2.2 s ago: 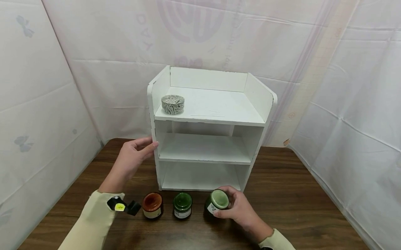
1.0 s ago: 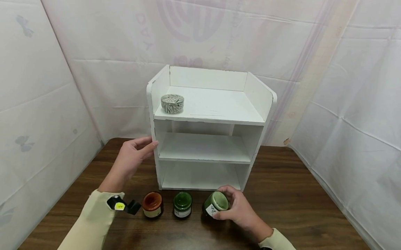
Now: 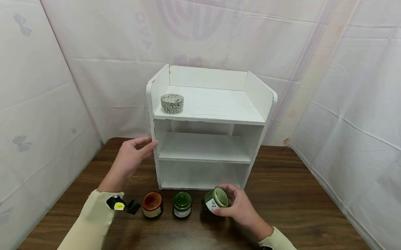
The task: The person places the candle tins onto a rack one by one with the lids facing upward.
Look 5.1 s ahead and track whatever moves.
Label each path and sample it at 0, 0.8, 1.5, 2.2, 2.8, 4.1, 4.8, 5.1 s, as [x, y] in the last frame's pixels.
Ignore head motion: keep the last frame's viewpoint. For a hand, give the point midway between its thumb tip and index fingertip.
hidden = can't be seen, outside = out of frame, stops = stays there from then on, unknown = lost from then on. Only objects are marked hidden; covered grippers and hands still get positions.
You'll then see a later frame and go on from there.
green glass candle jar with black lid: [216, 200] [216, 199] [216, 197] [216, 198] [216, 195] [218, 187] stops
right hand: [210, 201] [211, 198] [211, 197] [210, 196] [211, 193] [212, 186] stops

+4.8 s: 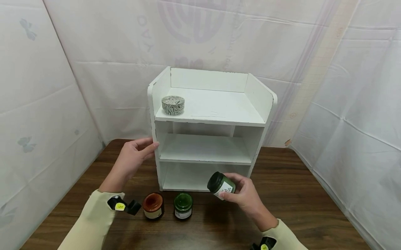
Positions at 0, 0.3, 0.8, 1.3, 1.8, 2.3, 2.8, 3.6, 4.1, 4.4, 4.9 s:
green glass candle jar with black lid: [221, 186] [221, 186] [220, 186] [220, 186] [220, 187] [219, 188] [217, 188] [216, 187] [214, 185] [213, 184] [212, 182]
right hand: [216, 186] [215, 186] [215, 185] [215, 185] [214, 187] [213, 187] [211, 188] [210, 186] [209, 184] [207, 183] [205, 181]

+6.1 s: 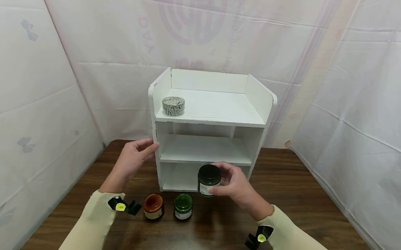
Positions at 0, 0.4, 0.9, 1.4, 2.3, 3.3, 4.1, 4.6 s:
green glass candle jar with black lid: [209, 181] [207, 179] [207, 175] [207, 168] [206, 155] [203, 142] [202, 136] [202, 131]
right hand: [203, 179] [201, 178] [201, 174] [200, 167] [199, 153] [197, 141] [195, 135] [195, 130]

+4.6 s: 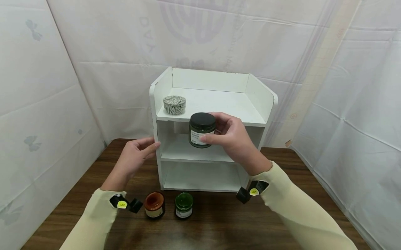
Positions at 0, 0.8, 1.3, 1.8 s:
green glass candle jar with black lid: [202, 130] [203, 123] [203, 119] [203, 115]
right hand: [196, 129] [198, 121] [197, 117] [197, 112]

